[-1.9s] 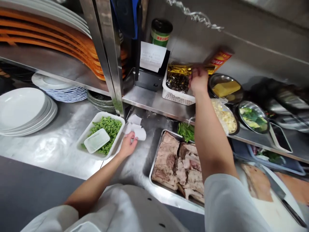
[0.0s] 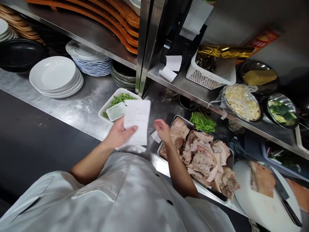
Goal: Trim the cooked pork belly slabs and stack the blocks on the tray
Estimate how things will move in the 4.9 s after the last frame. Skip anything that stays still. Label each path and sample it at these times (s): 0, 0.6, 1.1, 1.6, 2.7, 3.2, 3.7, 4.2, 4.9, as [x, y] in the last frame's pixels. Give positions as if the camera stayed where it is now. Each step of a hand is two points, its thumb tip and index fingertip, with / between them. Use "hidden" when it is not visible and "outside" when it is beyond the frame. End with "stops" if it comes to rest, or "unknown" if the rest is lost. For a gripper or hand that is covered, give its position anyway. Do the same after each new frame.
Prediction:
white order ticket: [137, 121] [100, 118] [140, 118] [144, 119] hidden hidden [154, 111] stops
white order ticket: hidden [104, 143] [133, 146] [143, 143] [137, 111] [135, 109] [139, 112] [141, 117] [143, 119]
small metal clip: [156, 122] [145, 127] hidden hidden hidden hidden hidden hidden hidden
small metal clip: hidden hidden [161, 125] [155, 121] hidden hidden hidden hidden hidden
small metal clip: hidden hidden hidden hidden hidden hidden [202, 84] [163, 121] [161, 124]
left hand: [137, 125]/[136, 118] [96, 124]/[97, 112] [133, 130]/[129, 105] [142, 135]/[134, 106] [121, 110]/[138, 110] [120, 109]/[135, 106] [129, 109]/[138, 108] [132, 114]/[141, 113] [132, 119]/[140, 114]
right hand: [155, 125]/[153, 123] [128, 135]/[131, 132] [161, 126]/[164, 119] [162, 121]/[169, 117] [212, 63]/[214, 65] [215, 64]/[214, 58] [200, 83]/[202, 82] [163, 126]/[162, 123] [165, 123]/[161, 121]

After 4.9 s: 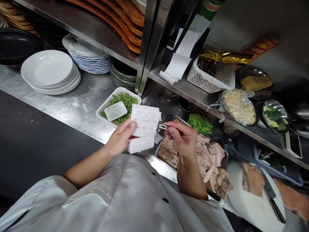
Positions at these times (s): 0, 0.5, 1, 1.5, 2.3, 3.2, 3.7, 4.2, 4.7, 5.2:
white order ticket: [145, 121] [151, 121] hidden hidden hidden hidden hidden [148, 118] hidden hidden
white order ticket: [141, 144] [146, 138] [148, 138] [144, 127] [144, 128] [144, 127] [146, 127] [159, 112] hidden hidden
white order ticket: hidden hidden [141, 152] [140, 148] [139, 146] [140, 146] [143, 146] [143, 134] [141, 124] [138, 124]
small metal clip: [163, 127] [161, 118] hidden hidden hidden hidden hidden hidden hidden hidden
small metal clip: hidden hidden hidden hidden [158, 136] [162, 131] [157, 133] [166, 118] hidden hidden
left hand: [134, 121]/[142, 116] [146, 135]/[145, 138] [145, 127]/[147, 131] [141, 121]/[145, 121] [138, 122]/[143, 122] [141, 121]/[144, 124] [139, 121]/[146, 125] [147, 137]/[145, 139] [144, 130]/[145, 129] [142, 126]/[142, 120]
right hand: [167, 127]/[163, 124] [168, 113]/[167, 116] [148, 133]/[145, 121] unknown

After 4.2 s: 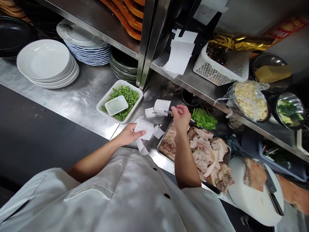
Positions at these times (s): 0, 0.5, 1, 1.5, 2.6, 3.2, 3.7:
white order ticket: [162, 107] hidden hidden hidden [154, 116] stops
white order ticket: [144, 130] [142, 120] [138, 121] [140, 122] [135, 113] stops
small metal clip: hidden hidden [227, 66] hidden [146, 110] [147, 110] [149, 112]
small metal clip: hidden hidden hidden hidden [157, 127] [161, 134] [155, 132]
left hand: [148, 133]/[146, 135] [145, 127]/[146, 125] [143, 122]/[143, 116] [144, 122]/[145, 115] [138, 116]/[137, 110] [138, 114]/[138, 110] [137, 118]/[138, 111]
right hand: [171, 106]/[175, 107] [237, 40]/[223, 66] [221, 60]/[222, 60] unknown

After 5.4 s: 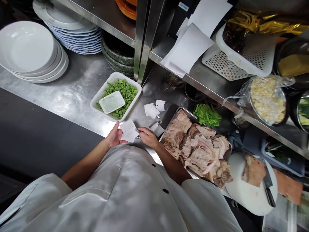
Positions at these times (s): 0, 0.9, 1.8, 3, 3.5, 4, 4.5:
white order ticket: [157, 130] [157, 130] [157, 130] [157, 130] [157, 130] [155, 130] [149, 115]
white order ticket: [129, 131] [127, 123] [126, 128] [130, 129] [128, 130] [127, 133] [117, 139]
small metal clip: [159, 122] [159, 122] [159, 122] [159, 122] [156, 123] [152, 125] [159, 117]
small metal clip: [136, 130] [140, 125] [133, 127] hidden [135, 130] [138, 131] [131, 138]
left hand: [120, 121]/[130, 130] [126, 125]/[125, 126] [126, 128]/[126, 123] [130, 122]/[129, 129] [129, 130]/[131, 128] [129, 130]/[124, 134] [119, 135]/[115, 127]

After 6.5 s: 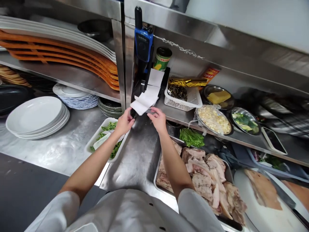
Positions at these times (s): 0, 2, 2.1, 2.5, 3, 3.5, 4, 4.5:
white order ticket: hidden [117, 156] [117, 157] [119, 158] [128, 162] [126, 161] [135, 167] hidden
small metal clip: hidden hidden hidden [149, 153] [144, 164] [135, 160] hidden hidden
left hand: [133, 121]/[133, 114] [112, 158]/[113, 154] [113, 160]/[113, 152] [120, 162]/[120, 154] [124, 168]/[128, 156] [126, 167]/[127, 154] [120, 159]/[124, 159] [116, 162]/[123, 166]
right hand: [147, 114]/[151, 108] [180, 94]/[181, 92] unknown

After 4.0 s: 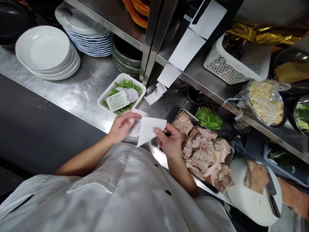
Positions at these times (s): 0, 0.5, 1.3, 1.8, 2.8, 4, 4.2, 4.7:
white order ticket: [137, 122] [144, 122] [143, 123] [137, 99] hidden hidden hidden hidden
white order ticket: hidden hidden hidden [133, 129] [133, 129] [153, 120] [154, 123] [138, 107]
small metal clip: hidden [175, 124] [159, 125] hidden hidden hidden hidden hidden
small metal clip: hidden hidden hidden hidden hidden [179, 129] [168, 135] [169, 141]
left hand: [136, 118]/[138, 119] [134, 120]/[139, 125] [139, 122]/[138, 131] [135, 99]/[131, 87] [120, 138]/[127, 135] [148, 107]/[152, 107] [150, 110]/[152, 109] [129, 94]/[130, 88]
right hand: [154, 128]/[153, 129] [176, 121]/[172, 119] [164, 123]/[162, 125] [154, 122]/[153, 121] [257, 27]/[238, 45] [186, 128]/[183, 125] [178, 133]/[172, 131] [167, 130]/[165, 136]

